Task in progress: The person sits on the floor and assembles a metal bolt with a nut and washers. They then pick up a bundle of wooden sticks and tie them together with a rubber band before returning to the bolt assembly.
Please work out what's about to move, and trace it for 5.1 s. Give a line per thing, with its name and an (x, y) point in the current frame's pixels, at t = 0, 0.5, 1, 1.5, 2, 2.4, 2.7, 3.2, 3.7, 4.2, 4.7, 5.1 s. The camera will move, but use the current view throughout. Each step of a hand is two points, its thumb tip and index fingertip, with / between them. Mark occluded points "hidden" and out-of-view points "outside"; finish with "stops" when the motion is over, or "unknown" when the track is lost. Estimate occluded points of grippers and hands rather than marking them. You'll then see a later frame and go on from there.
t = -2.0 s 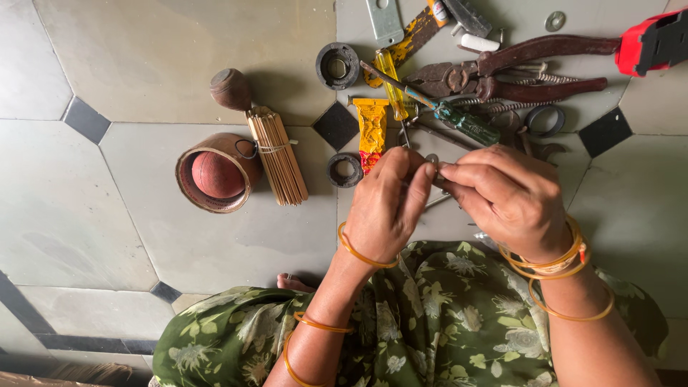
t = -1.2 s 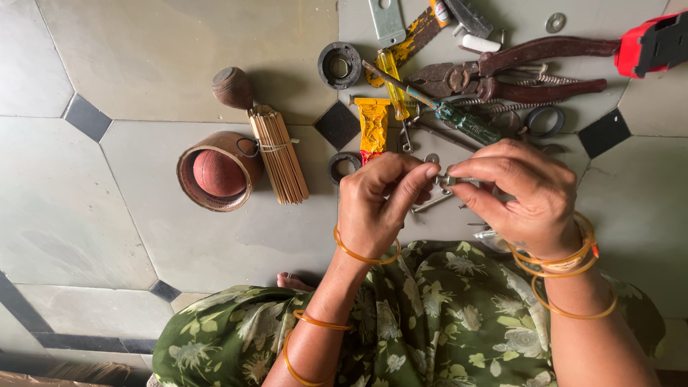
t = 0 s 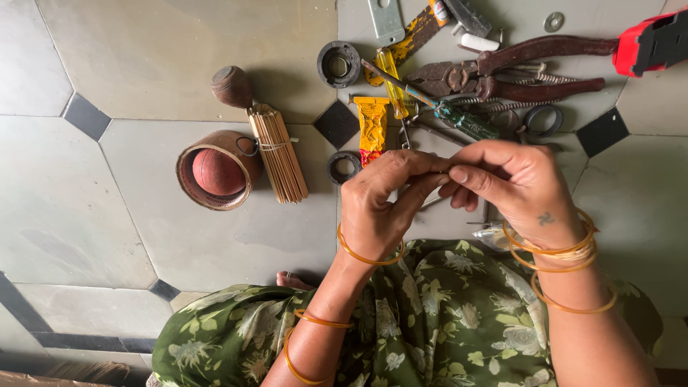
long metal bolt: hidden (451, 174) (473, 172) (474, 170) (477, 169) (475, 171) (472, 168) (468, 167) (463, 167) (463, 168) (467, 169) (458, 163)
small metal nut: hidden (456, 174) (454, 172) (453, 169) (459, 168) (456, 171) (454, 167) (452, 168) (445, 166) (447, 167) (452, 169) (446, 163)
left hand: (438, 180)/(439, 166) (443, 178)/(439, 165) (450, 182)/(438, 171) (442, 177)/(426, 155) (441, 176)/(438, 167) (443, 182)/(438, 160) (439, 179)/(432, 153) (439, 170)/(436, 160) (430, 168)/(429, 159) (431, 170)/(428, 159) (434, 174)/(432, 163) (429, 170)/(425, 160)
right hand: (461, 175)/(450, 173) (464, 171)/(456, 167) (460, 178)/(463, 165) (456, 178)/(469, 159) (460, 179)/(480, 159) (458, 178)/(473, 159) (459, 179)/(469, 158) (454, 175)/(460, 157) (455, 172)/(462, 150) (455, 182)/(456, 160) (464, 177)/(457, 166) (469, 180)/(465, 165)

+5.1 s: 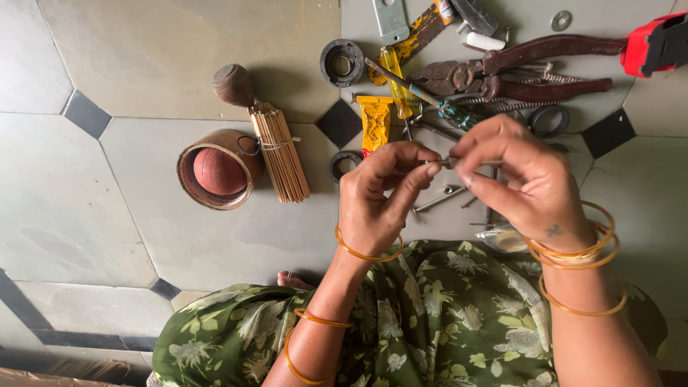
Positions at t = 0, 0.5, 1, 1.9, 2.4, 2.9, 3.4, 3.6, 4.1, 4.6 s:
long metal bolt: (462, 162) (469, 158) (465, 161) (470, 162) (470, 164) (468, 165) (470, 162) (473, 164) (460, 154) (478, 164)
small metal nut: (450, 162) (451, 159) (453, 162) (456, 160) (460, 163) (464, 163) (466, 163) (462, 161) (452, 155) (463, 165)
left hand: (432, 169)/(429, 159) (430, 167)/(426, 156) (429, 157)/(411, 153) (430, 166)/(417, 148) (439, 172)/(421, 153) (448, 176)/(432, 156) (443, 175)/(433, 154) (437, 172)/(438, 157) (432, 168)/(434, 151) (442, 175)/(440, 165)
right hand: (473, 179)/(470, 164) (476, 169)/(467, 148) (458, 173)/(455, 153) (458, 170)/(455, 156) (460, 170)/(459, 158) (465, 172)/(463, 158) (466, 172)/(469, 153) (464, 173)/(470, 163) (482, 153)/(459, 151) (464, 176)/(466, 158)

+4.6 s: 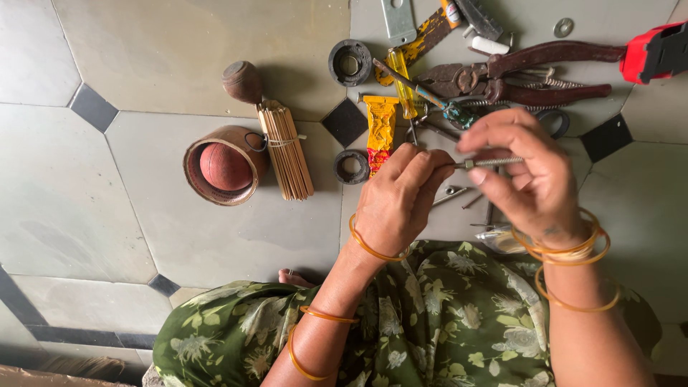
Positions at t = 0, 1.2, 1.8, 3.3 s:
long metal bolt: (484, 163) (446, 177) (477, 164) (458, 144)
left hand: (448, 174)/(446, 164) (427, 157)/(418, 178) (453, 174)/(451, 155) (421, 154)/(421, 146)
right hand: (470, 175)/(472, 158) (463, 184)/(459, 181) (474, 171)/(474, 160) (527, 230)/(487, 167)

